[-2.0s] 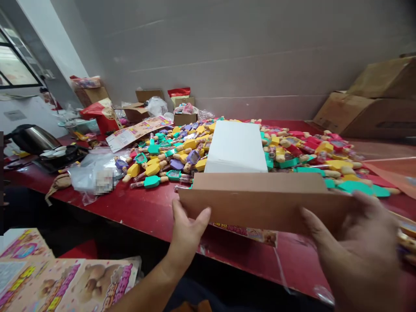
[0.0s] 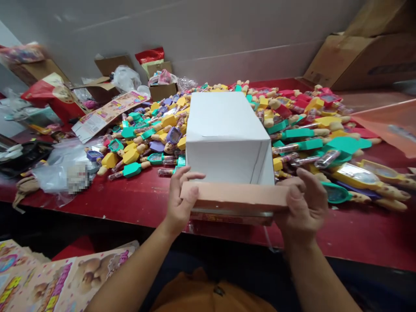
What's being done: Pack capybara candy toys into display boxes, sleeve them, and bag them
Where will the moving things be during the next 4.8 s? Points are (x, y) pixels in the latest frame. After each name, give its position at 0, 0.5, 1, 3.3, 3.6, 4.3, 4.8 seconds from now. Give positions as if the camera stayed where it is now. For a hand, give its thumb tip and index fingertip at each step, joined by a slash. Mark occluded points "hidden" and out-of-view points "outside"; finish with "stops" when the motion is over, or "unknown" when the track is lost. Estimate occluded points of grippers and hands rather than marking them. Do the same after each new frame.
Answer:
white-lined display box: (228, 156) (236, 138) (247, 138) (244, 138) (250, 141) (268, 154) (266, 150)
brown cardboard insert: (237, 196) (232, 204) (232, 208) (220, 216) stops
left hand: (196, 188)/(191, 169) (202, 199)/(210, 193) (210, 202)/(213, 192) (212, 228)/(219, 215) (212, 228)/(217, 216) (227, 248)/(233, 233) (171, 171)/(170, 163)
right hand: (289, 187)/(298, 172) (264, 204)/(260, 200) (253, 199)/(244, 192) unknown

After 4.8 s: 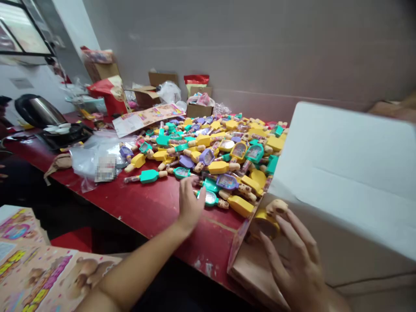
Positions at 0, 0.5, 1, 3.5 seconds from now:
white-lined display box: (338, 212) (338, 212) (301, 209) (312, 207)
yellow capybara candy toy: hidden (219, 154) hidden (263, 240)
left hand: (204, 194)/(205, 185) (222, 159)/(216, 154) (269, 306)/(267, 269) (234, 311)/(214, 298)
right hand: (266, 232)/(280, 214) (288, 247)/(298, 239) unknown

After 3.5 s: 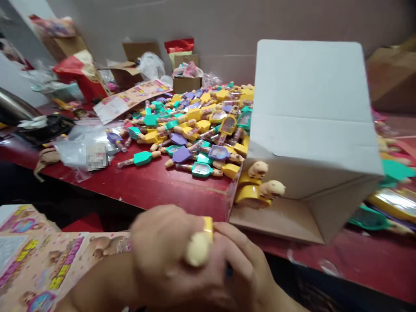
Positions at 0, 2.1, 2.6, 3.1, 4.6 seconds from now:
yellow capybara candy toy: (202, 240) (251, 215) stops
green capybara candy toy: (142, 158) (142, 158) (150, 162) (153, 162) hidden
left hand: (221, 241)/(205, 235) (206, 200)/(209, 189) (151, 166)/(144, 158) (164, 171)/(165, 163) (214, 222)/(207, 206)

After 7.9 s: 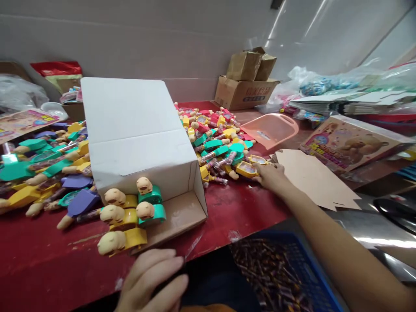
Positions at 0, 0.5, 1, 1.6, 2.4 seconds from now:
yellow capybara candy toy: (248, 170) (241, 264) (181, 191) (160, 192) (153, 196)
left hand: (175, 290)/(192, 285) (216, 298)/(214, 265) (178, 255)/(179, 235) (167, 253)/(173, 236) (166, 259)/(169, 242)

